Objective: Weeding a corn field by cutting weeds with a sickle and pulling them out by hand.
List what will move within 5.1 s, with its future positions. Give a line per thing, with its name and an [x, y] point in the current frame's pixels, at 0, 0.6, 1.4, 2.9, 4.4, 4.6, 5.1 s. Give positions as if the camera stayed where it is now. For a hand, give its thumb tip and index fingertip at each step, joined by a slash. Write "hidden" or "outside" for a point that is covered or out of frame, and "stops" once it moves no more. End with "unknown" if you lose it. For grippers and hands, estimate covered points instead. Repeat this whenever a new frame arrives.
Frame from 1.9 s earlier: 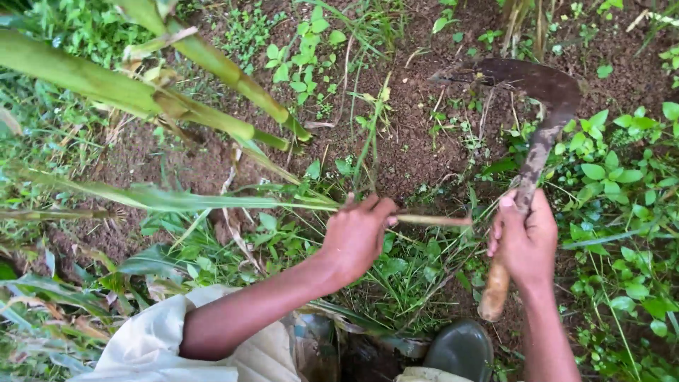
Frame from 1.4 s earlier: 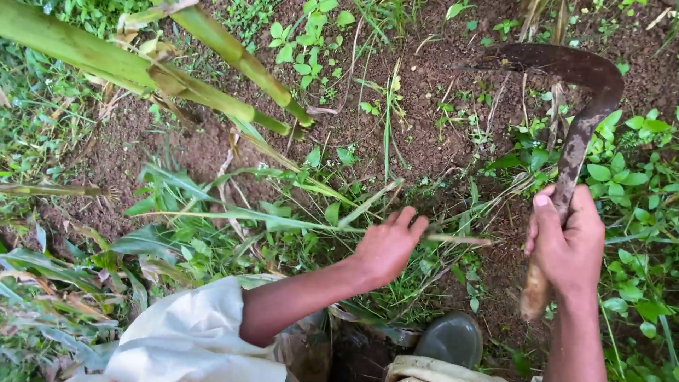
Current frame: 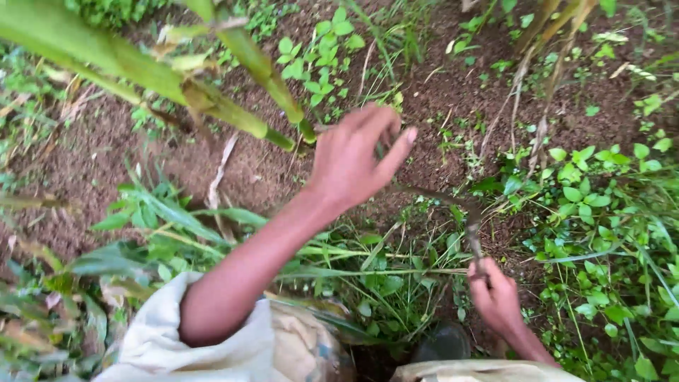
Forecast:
sickle with wooden handle: [473, 233] [595, 180] [503, 142] [474, 152] [523, 180] [527, 177] [536, 176]
tuft of long grass blades: [380, 48] [380, 48] [387, 54] [382, 52] [411, 232] [423, 252] [438, 259]
left hand: [409, 131]/[395, 141] [377, 93]/[397, 52] [369, 106]/[366, 109] [387, 105]/[377, 116] [382, 235]/[394, 243] [408, 261]/[429, 226] [419, 226]/[436, 216]
right hand: [477, 273]/[468, 277] [569, 222]/[556, 230] [490, 167]/[474, 170] [456, 180]/[446, 181] [507, 210]/[498, 216] [512, 208]/[500, 218] [520, 203]/[506, 211]

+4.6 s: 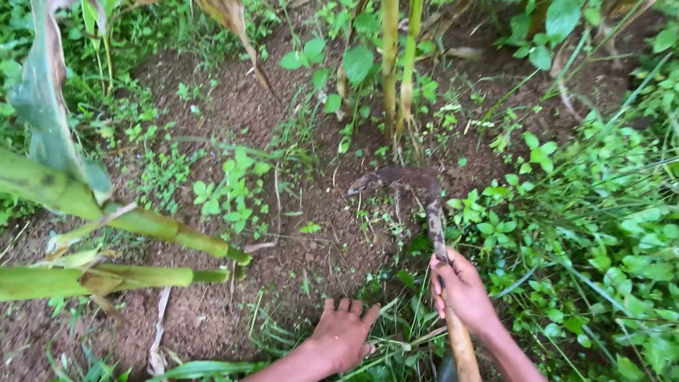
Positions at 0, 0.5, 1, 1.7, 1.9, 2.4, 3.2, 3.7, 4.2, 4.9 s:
sickle with wooden handle: [436, 231] [442, 228] [449, 220] [427, 209] [407, 204] [384, 211] [391, 205] [376, 220] [377, 216] [380, 186]
clump of thin grass: [297, 138] [297, 138] [297, 138] [297, 138] [285, 153] [287, 161] [291, 163] [290, 162] [287, 163] [293, 165]
left hand: [370, 351]/[378, 305] [365, 312]/[378, 294] [363, 194]/[373, 183] [319, 165]/[302, 154] [314, 165]/[295, 165] [304, 167]/[300, 174] [305, 171]/[299, 177] [301, 170]/[300, 176] [306, 172]/[281, 156] [291, 177]/[287, 178]
right hand: [437, 262]/[433, 274] [442, 255]/[434, 267] [449, 251]/[441, 260] [426, 238]/[417, 245] [404, 224]/[397, 233] [381, 234]/[373, 239] [381, 234]/[374, 240] [373, 245]/[366, 252] [375, 240]/[368, 246] [377, 211]/[368, 210]

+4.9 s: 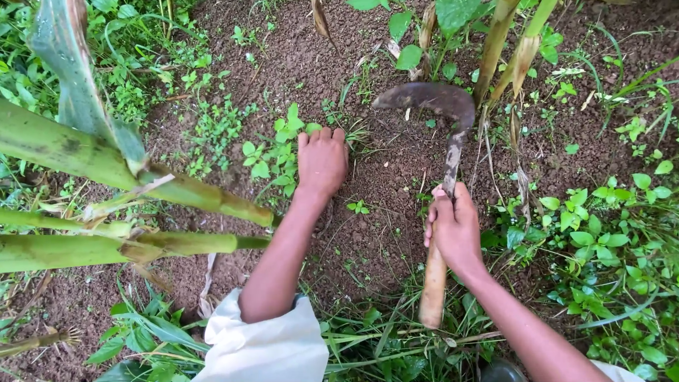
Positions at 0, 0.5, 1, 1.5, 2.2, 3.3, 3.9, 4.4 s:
sickle with wooden handle: [451, 170] [424, 184] [431, 193] [449, 184] [440, 195] [503, 276] [499, 237] [462, 243]
clump of thin grass: [348, 134] [346, 139] [341, 144] [346, 154] [348, 166] [349, 283] [347, 302] [347, 302]
left hand: [345, 145]/[339, 146] [333, 145]/[336, 148] [330, 154]/[333, 155] [330, 159]/[336, 163] [339, 173]/[342, 174] [401, 324]/[395, 299] [366, 218]/[359, 215] [358, 219]/[355, 219]
right hand: [441, 201]/[431, 197] [423, 208]/[413, 213] [429, 220]/[419, 218] [439, 209]/[427, 213] [440, 221]/[428, 225] [518, 316]/[508, 324] [497, 266]/[487, 277] [466, 268]/[452, 273]

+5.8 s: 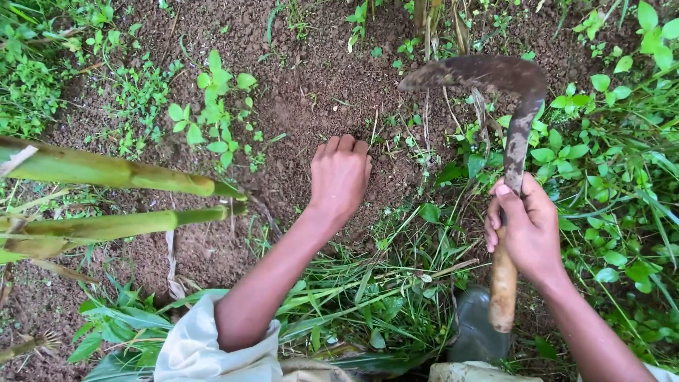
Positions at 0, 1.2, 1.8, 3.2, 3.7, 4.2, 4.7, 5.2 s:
sickle with wooden handle: [516, 154] [500, 221] [564, 179] [337, 115] [338, 129] [348, 141] [342, 133] [352, 145]
broad-leaved weed plant: [212, 106] [212, 106] [212, 106] [204, 120] [212, 131] [214, 137] [221, 140] [227, 143]
left hand: [363, 161]/[359, 154] [376, 231]/[383, 233] [370, 276]/[380, 282] [239, 115]/[231, 112] [233, 119]/[229, 120] [233, 129]/[230, 128] [290, 158]/[224, 128] [245, 153]/[226, 154]
right hand: [501, 189]/[495, 197] [501, 243]/[501, 264] [543, 212]/[536, 224] [340, 137]/[336, 127] [351, 161]/[347, 136] [362, 177]/[359, 147] [350, 158]/[347, 133] [366, 176]/[362, 148]

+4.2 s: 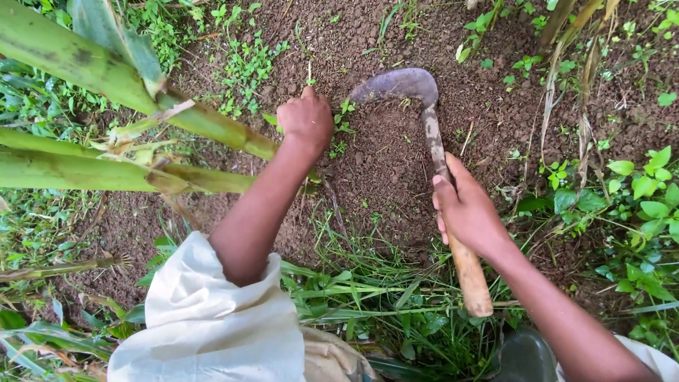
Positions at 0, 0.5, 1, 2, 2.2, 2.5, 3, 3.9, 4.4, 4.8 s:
sickle with wooden handle: [436, 146] [432, 137] [439, 151] [407, 131] [400, 137] [405, 139] [432, 130] [409, 146] [448, 163] [462, 201]
broad-leaved weed plant: [302, 117] [314, 121] [311, 125] [306, 124] [307, 124] [308, 126] [316, 142] [309, 136] [334, 153] [372, 191]
left hand: [320, 112]/[315, 111] [370, 151]/[316, 110] [323, 137]/[306, 135] [309, 125]/[305, 131] [310, 127]/[305, 131] [310, 130]/[305, 134] [317, 147]/[310, 150] [309, 141]/[305, 145] [321, 158]/[317, 165] [347, 205]/[351, 205]
right hand: [443, 185]/[444, 155] [435, 164]/[435, 138] [448, 184]/[447, 156] [410, 163]/[412, 136] [409, 170]/[406, 145] [416, 169]/[413, 146] [437, 159]/[435, 133] [424, 174]/[423, 151] [463, 195]/[460, 164] [475, 243]/[467, 202]

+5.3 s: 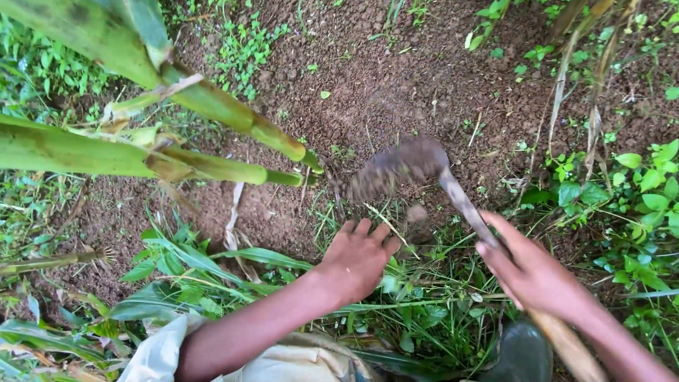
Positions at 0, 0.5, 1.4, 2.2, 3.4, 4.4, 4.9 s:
sickle with wooden handle: [467, 210] [534, 217] [530, 226] [458, 196] [498, 204] [434, 231] [584, 250]
broad-leaved weed plant: [387, 274] [394, 297] stops
dry brown leaf strip: [335, 191] [335, 191] [324, 185] [340, 180] [424, 274] stops
left hand: [363, 274]/[395, 246] [412, 301]/[409, 270] [329, 196]/[317, 178] [342, 208]/[348, 215] [304, 195]/[310, 211] [304, 232]/[312, 226] [342, 230]/[353, 225]
right hand: [484, 251]/[474, 215] [533, 266]/[530, 241] [532, 283]/[526, 251] [465, 238]/[468, 216] [504, 258]/[509, 227] [455, 269]/[440, 240] [572, 293]/[586, 299]

